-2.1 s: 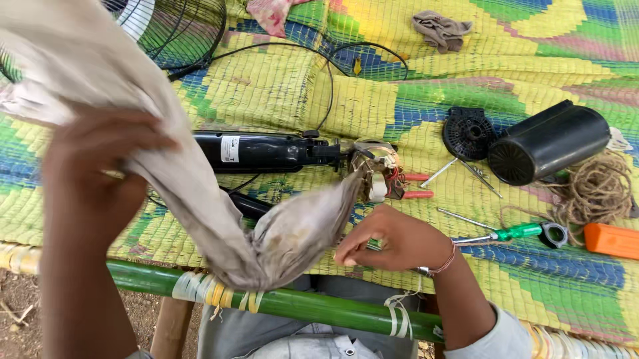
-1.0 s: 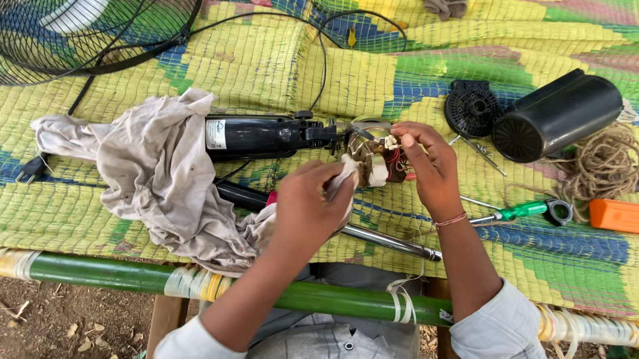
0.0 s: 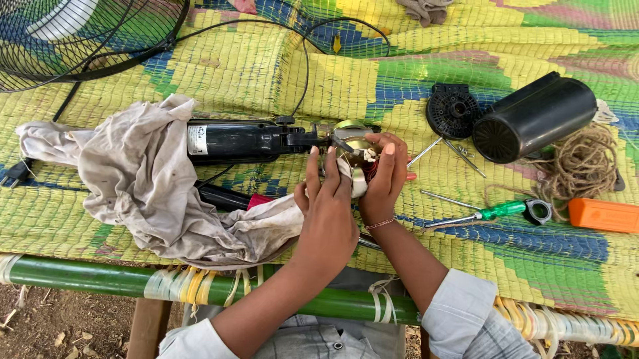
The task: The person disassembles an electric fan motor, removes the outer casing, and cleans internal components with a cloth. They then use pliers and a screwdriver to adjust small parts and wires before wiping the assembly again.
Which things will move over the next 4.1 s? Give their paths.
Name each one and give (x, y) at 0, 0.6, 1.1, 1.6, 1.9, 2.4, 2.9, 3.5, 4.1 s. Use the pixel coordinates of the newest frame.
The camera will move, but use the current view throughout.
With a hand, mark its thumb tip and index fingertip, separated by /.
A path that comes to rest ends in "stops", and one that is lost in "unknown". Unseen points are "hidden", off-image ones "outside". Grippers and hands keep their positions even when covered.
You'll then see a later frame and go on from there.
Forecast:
large off-white cloth: (150, 182) (150, 182) (143, 177) (139, 177) (141, 180) (137, 180) (137, 176) (141, 177) (131, 181)
fan motor on black neck: (353, 155) (352, 155) (346, 152) (341, 155) stops
left hand: (340, 213)/(343, 168) (322, 221)/(341, 190) (302, 183)/(313, 160) (320, 201)/(320, 174) (325, 219)/(331, 190) (305, 212)/(307, 192) (326, 196)/(322, 188) (322, 192)/(315, 197) (336, 223)/(342, 209)
right hand: (391, 147)/(368, 140) (386, 146)/(366, 139) (381, 142)/(362, 138) (379, 140)/(362, 136) (376, 141)/(360, 137) (383, 135)/(363, 132) (380, 134)/(363, 132) stops

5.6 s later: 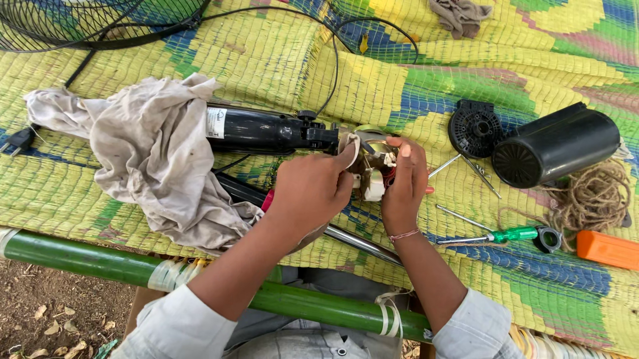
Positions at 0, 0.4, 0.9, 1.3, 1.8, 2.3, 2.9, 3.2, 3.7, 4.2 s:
large off-white cloth: (160, 158) (166, 165) (164, 162) (160, 160) (160, 159) (162, 157) (157, 156) (148, 149) (154, 154) (171, 163)
fan motor on black neck: (368, 164) (369, 171) (371, 168) (367, 165) (369, 165) (366, 163) (361, 164) (363, 165) (368, 173) (377, 178)
left hand: (347, 176)/(349, 153) (328, 180)/(346, 157) (328, 182)/(362, 168) (326, 162)/(334, 133) (333, 180)/(355, 172) (331, 184)/(340, 182) (332, 178)/(344, 170) (267, 100)/(257, 45) (309, 135)/(322, 116) (330, 258)/(355, 206)
right hand: (409, 149)/(389, 144) (408, 153)/(389, 148) (409, 151)/(390, 146) (407, 150)/(390, 146) (406, 150)/(390, 145) (402, 151)/(389, 147) (403, 154)/(388, 148) (411, 151)/(389, 150) (448, 142)/(408, 146) (433, 147)/(397, 151)

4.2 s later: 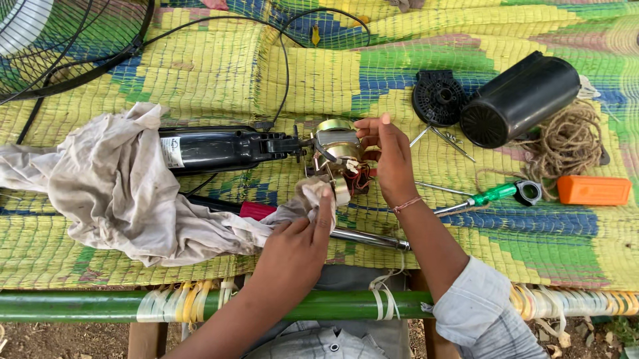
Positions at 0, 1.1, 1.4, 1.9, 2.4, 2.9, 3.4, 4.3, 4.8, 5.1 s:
large off-white cloth: (125, 189) (126, 193) (137, 174) (153, 167) (168, 164) (179, 148) (187, 155) (150, 149) stops
fan motor on black neck: (337, 160) (338, 154) (345, 122) (346, 110) (345, 108) (350, 106) (341, 120) (339, 129) stops
left hand: (313, 247)/(324, 192) (317, 181)/(310, 122) (328, 132)/(323, 86) (327, 148)/(326, 126) (350, 153)/(365, 93) (347, 156)/(345, 84) (337, 162)/(352, 120) (291, 131)/(311, 115) stops
right hand: (388, 117)/(357, 128) (371, 142)/(355, 128) (360, 130)/(349, 117) (361, 123)/(348, 112) (362, 128)/(349, 113) (361, 131)/(346, 117) (358, 135)/(344, 124) (354, 152)/(342, 127) (355, 149)/(343, 139) (368, 136)/(346, 140)

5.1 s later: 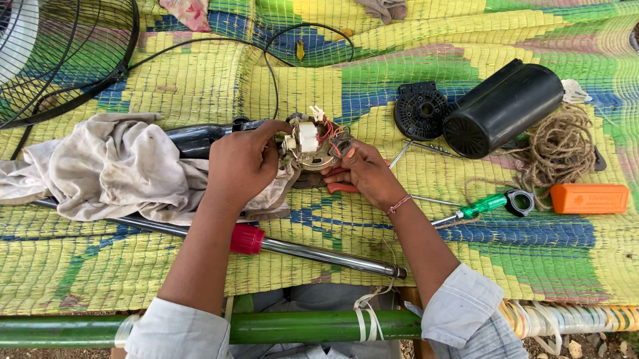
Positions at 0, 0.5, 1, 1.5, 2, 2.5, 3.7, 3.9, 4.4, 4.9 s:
large off-white cloth: (122, 172) (119, 169) (113, 170) (114, 169) (122, 168) (124, 167) (124, 167) (125, 167) (123, 176) (137, 176)
fan motor on black neck: (313, 143) (312, 141) (311, 151) (310, 151) (309, 147) (312, 151) (314, 151) (314, 151) (315, 167) (323, 183)
left hand: (268, 145)/(287, 128) (270, 149)/(282, 128) (269, 157)/(279, 131) (269, 152)/(281, 130) (268, 146)/(286, 132) (268, 152)/(289, 137) (272, 147)/(291, 136) (274, 147)/(291, 136) (275, 157)/(286, 153) (164, 128)/(166, 105)
right hand: (349, 148)/(330, 151) (349, 143)/(332, 147) (338, 168)/(327, 131) (335, 172)/(332, 130) (342, 165)/(328, 135) (346, 157)/(331, 135) (329, 167)/(330, 134) (331, 172)/(330, 137) (454, 165)/(450, 160) (471, 206)/(468, 188)

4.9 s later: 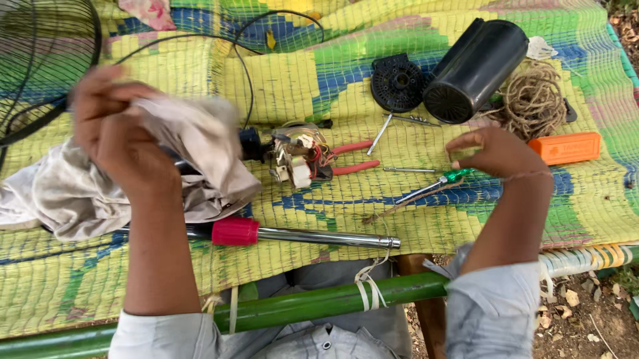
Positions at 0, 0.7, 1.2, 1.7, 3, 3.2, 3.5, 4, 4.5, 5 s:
fan motor on black neck: (300, 156) (300, 156) (314, 165) (313, 163) (310, 163) (309, 161) (309, 163) (310, 168) (306, 158) (311, 144)
green-handled screwdriver: (451, 177) (500, 192) (421, 219) (372, 203) (335, 201) (332, 206) (332, 216) (408, 209) (444, 181) (444, 164)
left hand: (133, 122)/(132, 97) (321, 195)/(337, 139) (325, 185)/(328, 157) (325, 184)/(327, 148) (320, 184)/(329, 134) (322, 186)/(314, 113) (323, 185)/(309, 108) (330, 193)/(321, 132) (321, 172)/(318, 165) (315, 164)/(312, 147)
right hand: (451, 165)/(446, 149) (490, 200)/(510, 181) (420, 223)/(453, 201) (362, 210)/(393, 193) (354, 225)/(329, 220) (347, 229)/(333, 222) (328, 228)/(340, 217) (405, 197)/(424, 180) (441, 193)/(429, 174) (320, 133)/(326, 119)

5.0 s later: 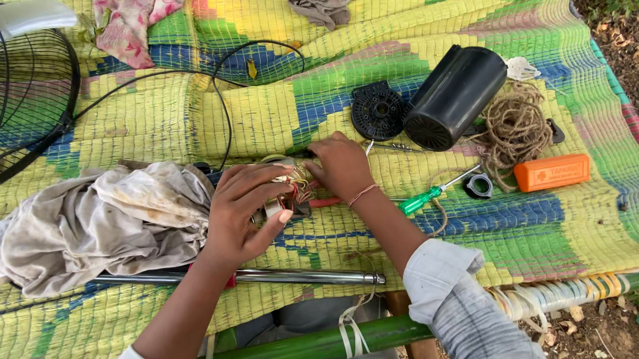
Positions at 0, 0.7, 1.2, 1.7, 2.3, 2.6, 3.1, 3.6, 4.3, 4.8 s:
fan motor on black neck: (286, 189) (277, 212) (271, 210) (280, 202) (263, 186) stops
small teal and black part: (304, 154) hidden hidden hidden (294, 203) (294, 204) (302, 220) (312, 229) (327, 219) (323, 222)
left hand: (290, 210)/(288, 191) (260, 193)/(274, 196) (257, 188)/(263, 184) (257, 179)/(263, 176) (289, 217)/(288, 201) (288, 216)/(288, 205) (301, 232)/(293, 239) (306, 244)/(299, 247) (304, 236)/(307, 219) (305, 241)/(304, 224)
right hand: (305, 164)/(310, 150) (300, 160)/(297, 160) (309, 165)/(307, 150) (295, 166)/(297, 156) (308, 212)/(303, 183) (303, 217)/(307, 201) (311, 219)/(319, 227) (324, 234)/(318, 225) (334, 233)/(348, 227) (331, 236)/(339, 228)

